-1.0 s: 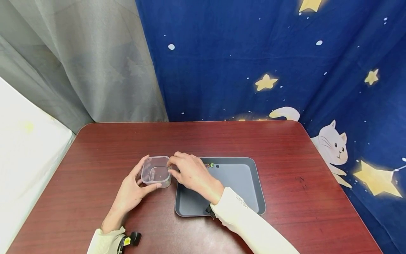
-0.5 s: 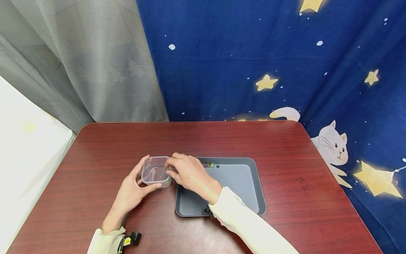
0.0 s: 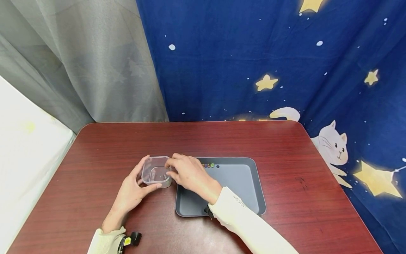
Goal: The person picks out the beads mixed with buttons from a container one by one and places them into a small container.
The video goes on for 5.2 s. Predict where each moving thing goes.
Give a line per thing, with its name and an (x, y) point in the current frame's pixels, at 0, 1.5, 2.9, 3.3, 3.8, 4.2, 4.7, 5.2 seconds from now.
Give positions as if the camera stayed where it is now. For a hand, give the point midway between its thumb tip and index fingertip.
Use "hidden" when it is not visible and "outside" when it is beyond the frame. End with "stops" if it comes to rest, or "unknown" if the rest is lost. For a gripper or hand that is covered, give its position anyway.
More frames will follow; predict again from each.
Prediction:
right hand: (162, 172) (169, 168) (190, 166) (197, 166) (200, 166) (202, 168) (207, 170) (210, 170)

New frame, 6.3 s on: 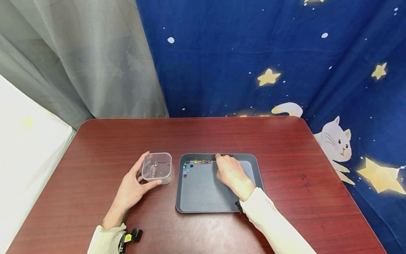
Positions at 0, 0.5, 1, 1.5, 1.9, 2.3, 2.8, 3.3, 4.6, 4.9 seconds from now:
yellow-green glass bead: hidden hidden (217, 164) (215, 164) (212, 162) (208, 160) (204, 159) (199, 158) (188, 159) (185, 160)
right hand: (217, 167) (216, 167) (213, 168) (210, 167) (207, 165) (203, 162) (200, 161) (194, 161) (182, 163) (180, 163)

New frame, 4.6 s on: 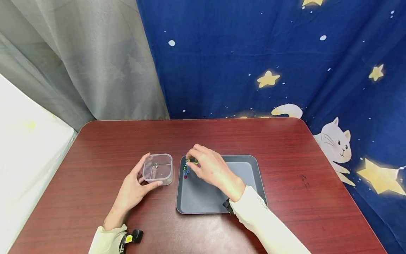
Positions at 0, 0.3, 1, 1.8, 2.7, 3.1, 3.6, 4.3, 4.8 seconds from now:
yellow-green glass bead: (188, 160) (185, 161) (180, 162) (176, 164) (170, 166) (169, 166) (169, 167) (165, 167) (165, 167)
right hand: (183, 164) (180, 164) (175, 166) (171, 168) (164, 169) stops

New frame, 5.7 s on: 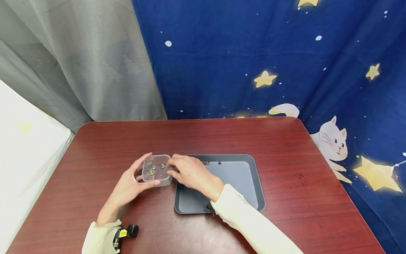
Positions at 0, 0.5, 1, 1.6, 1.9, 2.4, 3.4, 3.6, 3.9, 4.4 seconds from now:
right hand: (163, 172) (165, 171) (176, 164) (185, 164) (188, 164) (193, 164) (198, 166) (200, 166) (201, 167) (204, 168)

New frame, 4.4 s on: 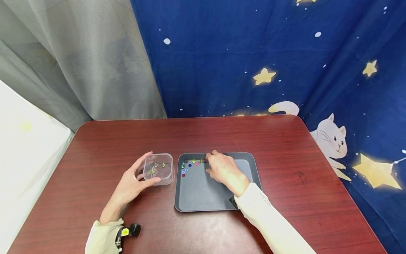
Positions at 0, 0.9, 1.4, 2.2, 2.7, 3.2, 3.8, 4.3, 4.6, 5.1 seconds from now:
dark reddish glass bead: (207, 162) (209, 162) (209, 162) (202, 162) (198, 160) (193, 159) (187, 160) (184, 160) (181, 160) (177, 162)
right hand: (203, 167) (209, 166) (207, 168) (198, 165) (193, 163) (188, 162) (182, 163) (179, 162) (176, 163) (172, 165)

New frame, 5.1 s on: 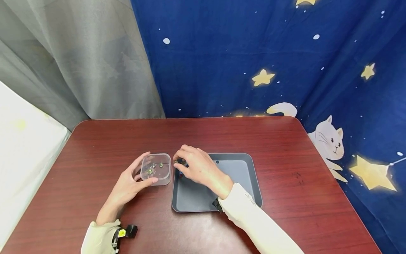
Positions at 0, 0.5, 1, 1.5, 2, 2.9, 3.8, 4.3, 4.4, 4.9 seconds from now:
dark reddish glass bead: (175, 162) (171, 164) (168, 166) (166, 167) (165, 168) (167, 168) (166, 165) hidden hidden hidden
right hand: (170, 165) (166, 166) (162, 170) (160, 172) (160, 172) (162, 172) (166, 166) (170, 165) (170, 165) (176, 164)

